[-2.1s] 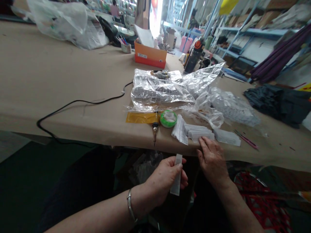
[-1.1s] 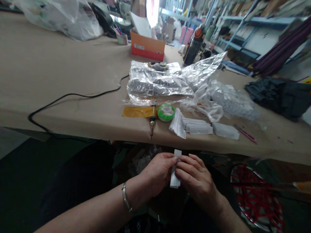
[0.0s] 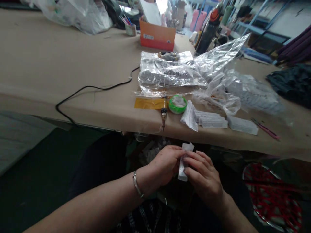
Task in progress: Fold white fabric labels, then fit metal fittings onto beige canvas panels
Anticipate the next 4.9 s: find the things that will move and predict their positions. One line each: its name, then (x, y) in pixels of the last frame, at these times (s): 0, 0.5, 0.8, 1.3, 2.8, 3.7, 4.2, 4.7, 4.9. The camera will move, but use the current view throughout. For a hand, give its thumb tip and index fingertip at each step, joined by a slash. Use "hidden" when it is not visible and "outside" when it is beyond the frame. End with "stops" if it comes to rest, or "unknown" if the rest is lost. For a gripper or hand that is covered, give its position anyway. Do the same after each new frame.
white fabric label set: (184, 163) (180, 162) (180, 165) (177, 178) (168, 193) (166, 168) (163, 142) (163, 136) (164, 136)
left hand: (191, 153)/(191, 157) (185, 148)/(184, 156) (185, 152)/(189, 157) (188, 169)/(188, 175) (183, 184)/(180, 195) (171, 170)/(169, 186) (161, 141)/(164, 146) (160, 135)/(163, 140) (160, 134)/(163, 139)
right hand: (191, 173)/(184, 175) (184, 173)/(178, 174) (191, 166)/(192, 155) (183, 163)/(185, 165) (176, 187)/(174, 169) (167, 165)/(171, 170) (164, 141)/(166, 144) (166, 135)/(167, 138) (166, 134)/(167, 136)

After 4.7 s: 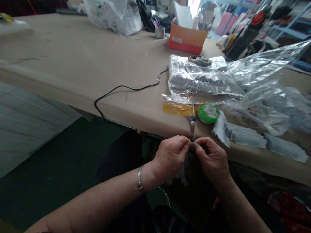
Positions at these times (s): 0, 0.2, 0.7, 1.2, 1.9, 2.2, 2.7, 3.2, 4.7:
white fabric label set: hidden hidden hidden hidden hidden (232, 154) (213, 172) (221, 178) (209, 176)
white fabric label: hidden hidden hidden hidden hidden hidden (248, 139) (230, 165) hidden
left hand: (190, 144)/(191, 150) (190, 143)/(191, 148) (190, 141)/(191, 148) (178, 152)/(183, 149) (198, 171)/(201, 175) (227, 155)/(231, 166) (220, 161)/(223, 166) (235, 166)/(236, 169) (218, 168)/(216, 170)
right hand: (195, 145)/(194, 147) (195, 144)/(194, 146) (194, 143)/(194, 145) (212, 121)/(214, 112) (229, 148)/(227, 142) (235, 170)/(233, 168) (238, 153)/(241, 142) (234, 177)/(229, 173) (213, 186)/(207, 184)

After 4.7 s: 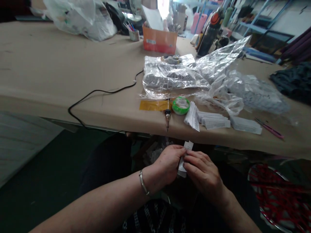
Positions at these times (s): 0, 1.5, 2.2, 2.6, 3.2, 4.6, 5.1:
white fabric label set: (184, 160) (183, 181) (176, 174) (173, 155) (166, 134) (164, 143) (166, 149)
left hand: (191, 151)/(189, 154) (197, 174)/(194, 183) (189, 163)/(188, 171) (176, 155)/(177, 168) (165, 133)/(167, 139) (163, 141)/(166, 144) (161, 152)/(166, 151)
right hand: (189, 167)/(182, 167) (193, 177)/(182, 158) (185, 162)/(185, 147) (175, 152)/(176, 155) (168, 133)/(169, 137) (193, 143)/(192, 140) (171, 155)/(171, 148)

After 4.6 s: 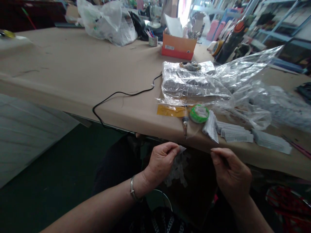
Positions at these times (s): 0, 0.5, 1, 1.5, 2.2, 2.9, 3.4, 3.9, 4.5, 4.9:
white fabric label set: (181, 150) (185, 158) (185, 161) (183, 159) hidden hidden hidden hidden hidden hidden
white fabric label set: hidden hidden hidden hidden (217, 141) (205, 166) (209, 170) (205, 171) (202, 172) (196, 171)
white fabric label: hidden hidden hidden hidden hidden (232, 139) (213, 166) hidden hidden hidden
left hand: (180, 148)/(182, 152) (179, 160)/(185, 160) (181, 163)/(185, 162) (179, 160)/(183, 162) (199, 162)/(201, 168) (215, 158)/(215, 162) (219, 162)/(219, 164) (211, 160)/(214, 163) (207, 161)/(210, 165) (204, 160)/(202, 164)
right hand: (213, 155)/(212, 152) (190, 165)/(190, 157) (186, 164)/(186, 166) (192, 162)/(190, 158) (222, 153)/(218, 150) (231, 148)/(229, 139) (216, 181)/(209, 177) (230, 172)/(229, 158) (273, 161)/(269, 158) (201, 183)/(194, 182)

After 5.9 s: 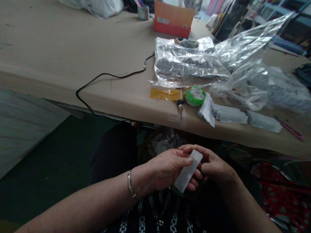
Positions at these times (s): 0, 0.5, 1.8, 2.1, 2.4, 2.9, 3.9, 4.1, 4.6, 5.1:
white fabric label set: (188, 171) (183, 171) (170, 162) (170, 165) (172, 167) (173, 168) (174, 143) (174, 136) (177, 128) (178, 124)
left hand: (196, 159)/(201, 166) (197, 162)/(195, 172) (179, 148)/(183, 153) (174, 152)/(179, 152) (176, 153)/(182, 154) (179, 154)/(185, 158) (178, 147)/(181, 151) (174, 139)/(178, 140) (175, 128)/(177, 134) (176, 123)/(178, 128)
right hand: (199, 170)/(184, 152) (191, 164)/(184, 145) (181, 150)/(182, 137) (170, 196)/(186, 156) (170, 189)/(187, 156) (173, 187)/(187, 155) (176, 142)/(179, 145) (176, 137)/(179, 141) (177, 129)/(178, 133) (179, 124)/(180, 127)

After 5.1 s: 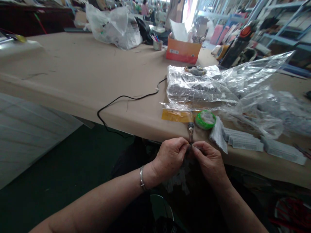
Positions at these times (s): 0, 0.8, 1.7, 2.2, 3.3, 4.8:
white fabric label set: hidden hidden hidden hidden (210, 181) (203, 183)
left hand: (187, 146)/(189, 152) (188, 148)/(189, 153) (182, 161)/(185, 162) (188, 168)/(191, 172) (221, 173)/(219, 175) (210, 170)/(210, 173)
right hand: (191, 148)/(191, 151) (194, 149)/(192, 150) (208, 129)/(209, 119) (222, 157)/(223, 146) (247, 160)/(241, 153) (282, 168)/(275, 162)

